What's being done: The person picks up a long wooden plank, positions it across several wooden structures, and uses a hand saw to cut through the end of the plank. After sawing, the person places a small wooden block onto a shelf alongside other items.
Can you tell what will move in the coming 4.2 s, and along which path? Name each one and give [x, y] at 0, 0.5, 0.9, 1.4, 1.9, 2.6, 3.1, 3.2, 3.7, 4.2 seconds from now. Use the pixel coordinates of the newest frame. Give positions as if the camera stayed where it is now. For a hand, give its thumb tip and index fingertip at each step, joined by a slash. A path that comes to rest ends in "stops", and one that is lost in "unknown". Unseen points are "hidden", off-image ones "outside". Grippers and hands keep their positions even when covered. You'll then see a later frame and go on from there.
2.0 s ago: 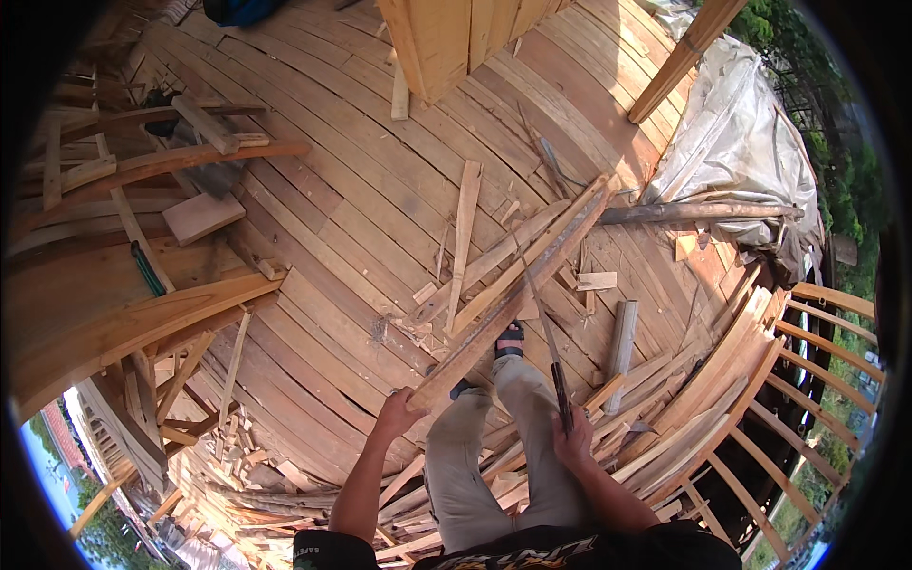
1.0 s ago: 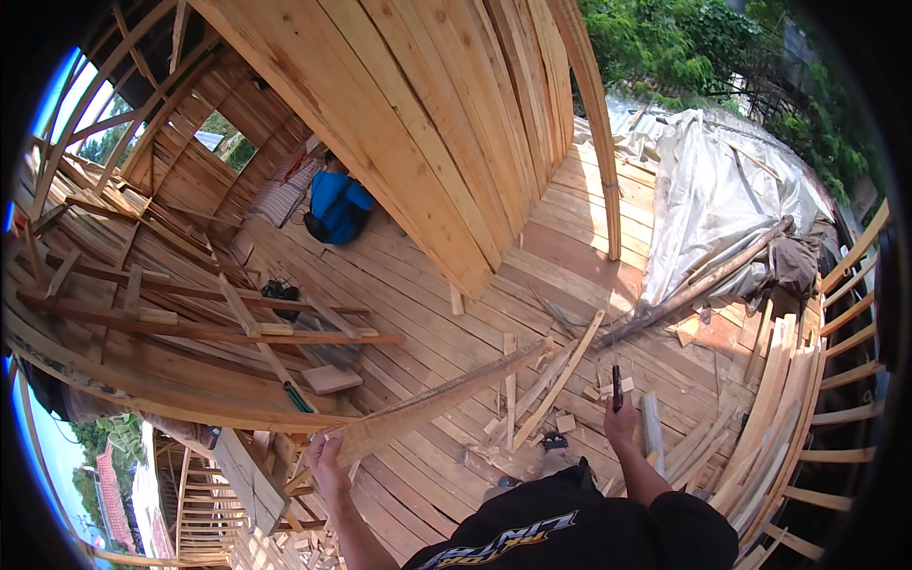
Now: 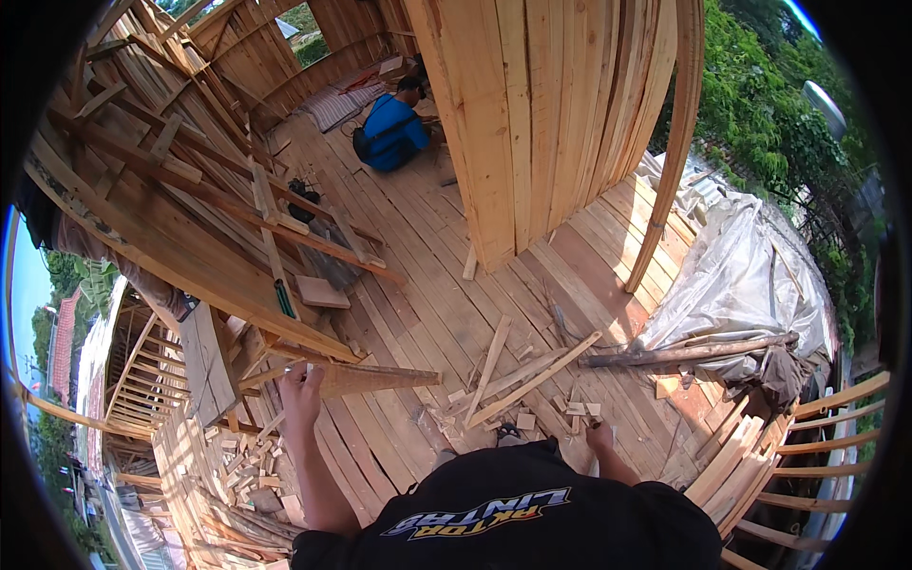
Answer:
long wooden plank: [368, 378] [367, 387] [374, 385] [347, 378] [313, 365] [295, 376] [300, 363] [294, 349] [283, 247] [354, 147]
hand saw with dark handle: [589, 416] [563, 432] [573, 428] [562, 446] hidden hidden [499, 420] [501, 419] [505, 409] [504, 312]
left hand: [319, 371]/[313, 377] [330, 383]/[328, 384] [335, 382]/[337, 367] [340, 370]/[347, 363] [321, 362]/[329, 358] [281, 357]/[276, 338] [276, 349]/[272, 348] [267, 330]/[267, 332] [259, 227]/[261, 225] [342, 122]/[342, 124]
right hand: [588, 428]/[595, 427] [566, 436]/[570, 440] [570, 436]/[579, 436] [562, 450]/[569, 453] [537, 439]/[543, 440] [500, 409]/[509, 410] [496, 429]/[510, 431] [505, 427]/[516, 431] [503, 411]/[515, 414] [509, 320]/[519, 322]

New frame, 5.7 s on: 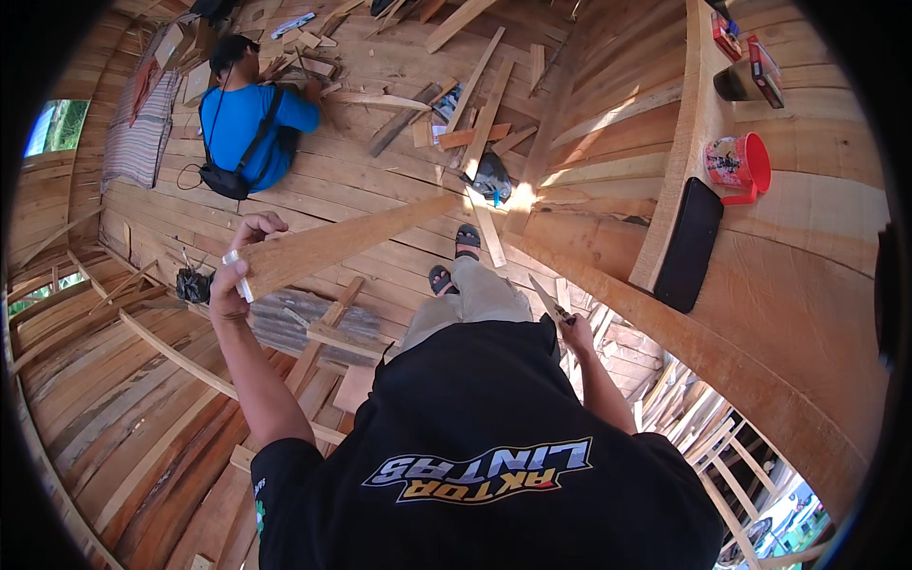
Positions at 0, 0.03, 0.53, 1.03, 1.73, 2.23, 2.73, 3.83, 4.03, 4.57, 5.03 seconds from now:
long wooden plank: [349, 238] [348, 235] [321, 184] [311, 129] [387, 228] [397, 225] [544, 222] [610, 4] outside outside outside
hand saw with dark handle: [550, 302] [550, 301] [530, 297] [481, 309] [465, 288] hidden hidden hidden hidden hidden hidden
left hand: [243, 267]/[267, 230] [239, 263]/[263, 226] [215, 176]/[226, 164] [248, 81]/[253, 73] [387, 250]/[407, 236] [430, 344]/[466, 335] [510, 253]/[545, 176] [649, 8]/outside [653, 1]/outside outside outside
right hand: [560, 322]/[569, 322] [559, 320]/[568, 320] [536, 317]/[546, 319] [484, 326]/[494, 331] [468, 299]/[485, 286] [464, 277]/[476, 277] [487, 236]/[487, 251] [484, 322]/[493, 327] [474, 328]/[478, 340] [465, 299]/[466, 317] [461, 286]/[460, 305]

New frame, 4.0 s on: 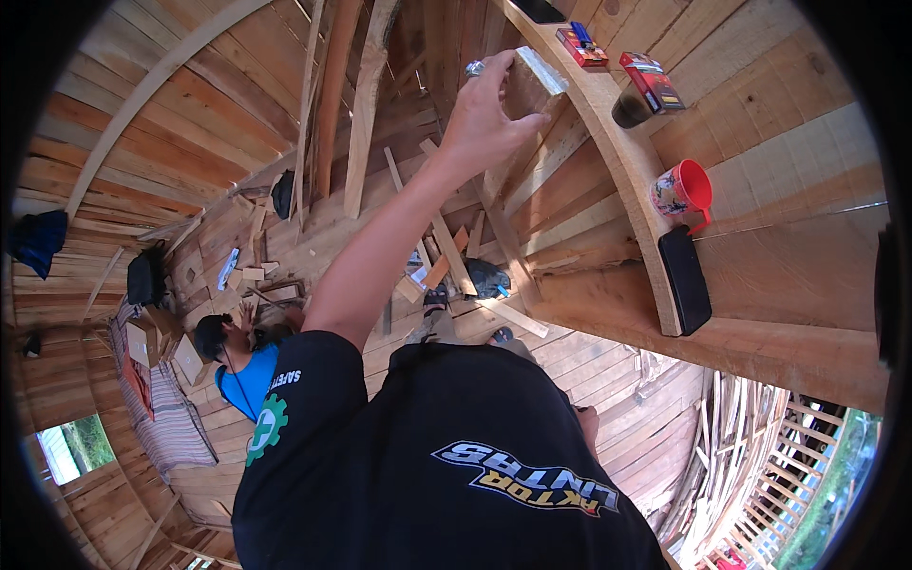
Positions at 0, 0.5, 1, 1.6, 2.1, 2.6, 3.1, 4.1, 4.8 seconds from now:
long wooden plank: [523, 103] [493, 62] [510, 62] [546, 65] [571, 70] [506, 121] [514, 119] stops
left hand: [547, 121]/[520, 54] [508, 83]/[481, 37] [521, 82]/[499, 37] [553, 88]/[538, 43] [573, 91]/[557, 46] [587, 99]/[568, 50] [591, 93]/[578, 47] stops
right hand: [574, 408]/[582, 412] [555, 399]/[564, 407] [546, 395]/[555, 404] [533, 394]/[542, 404] [533, 396]/[543, 406] [551, 399]/[562, 411] [557, 396]/[568, 407] stops

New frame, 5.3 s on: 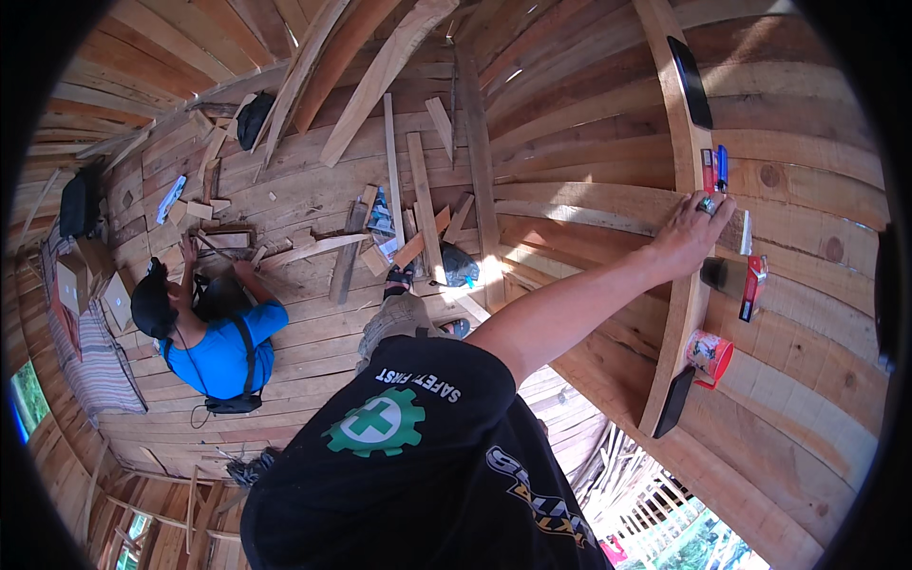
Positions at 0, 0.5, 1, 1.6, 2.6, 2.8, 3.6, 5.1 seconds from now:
long wooden plank: [620, 205] [720, 219] [694, 215] [699, 206] [634, 163] stops
hand saw with dark handle: hidden [505, 398] [494, 400] [486, 399] stops
left hand: [703, 238]/[728, 202] [705, 232]/[727, 188] [699, 227]/[719, 183] [696, 225]/[717, 181] [632, 176]/[650, 126] [633, 179]/[651, 130] [632, 183]/[643, 125] [634, 179]/[642, 120]
right hand: [524, 421]/[529, 430] [511, 408]/[515, 415] [495, 407]/[498, 412] [483, 405]/[487, 407] [479, 400]/[483, 406] stops

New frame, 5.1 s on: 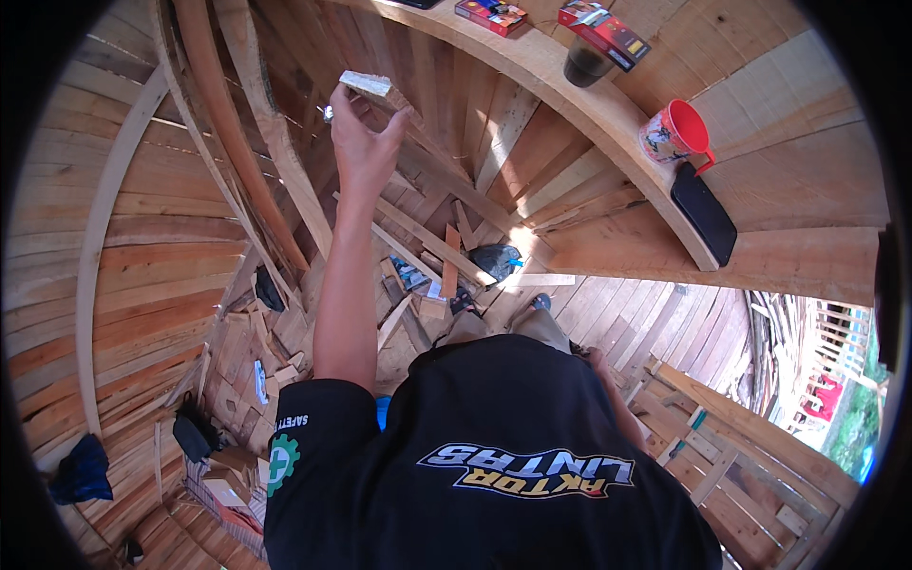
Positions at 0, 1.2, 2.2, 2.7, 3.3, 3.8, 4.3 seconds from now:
long wooden plank: [395, 107] [374, 142] [375, 151] [480, 75] [508, 44] [505, 59] [495, 45]
left hand: [409, 110]/[359, 81] [374, 132]/[320, 108] [380, 145]/[328, 120] [494, 94]/[448, 49] [526, 66]/[480, 16] [523, 77]/[478, 34] [514, 62]/[471, 22]

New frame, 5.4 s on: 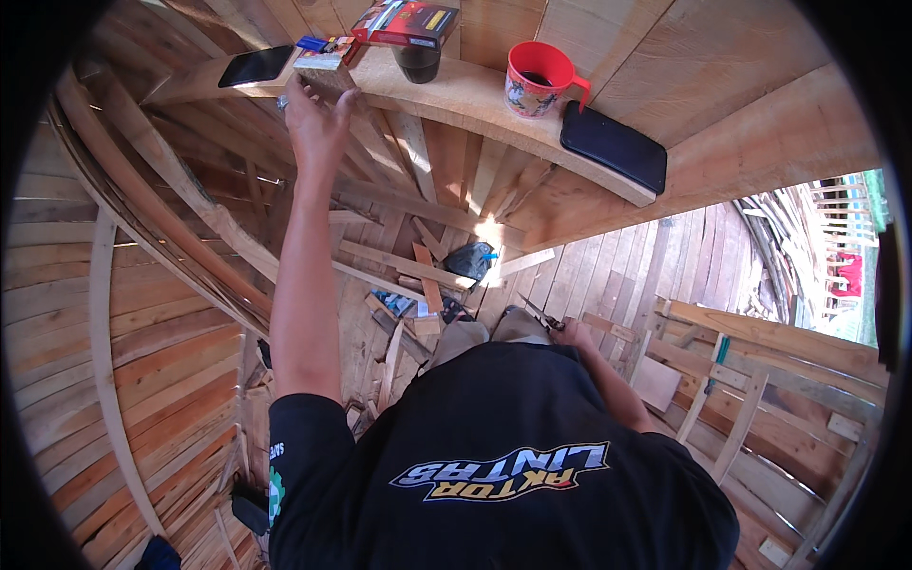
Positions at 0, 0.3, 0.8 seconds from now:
left hand: [357, 89]/[307, 74] [346, 93]/[293, 73] [339, 94]/[284, 76]
right hand: [552, 331]/[562, 329] [538, 327]/[547, 324] [544, 313]/[549, 313]

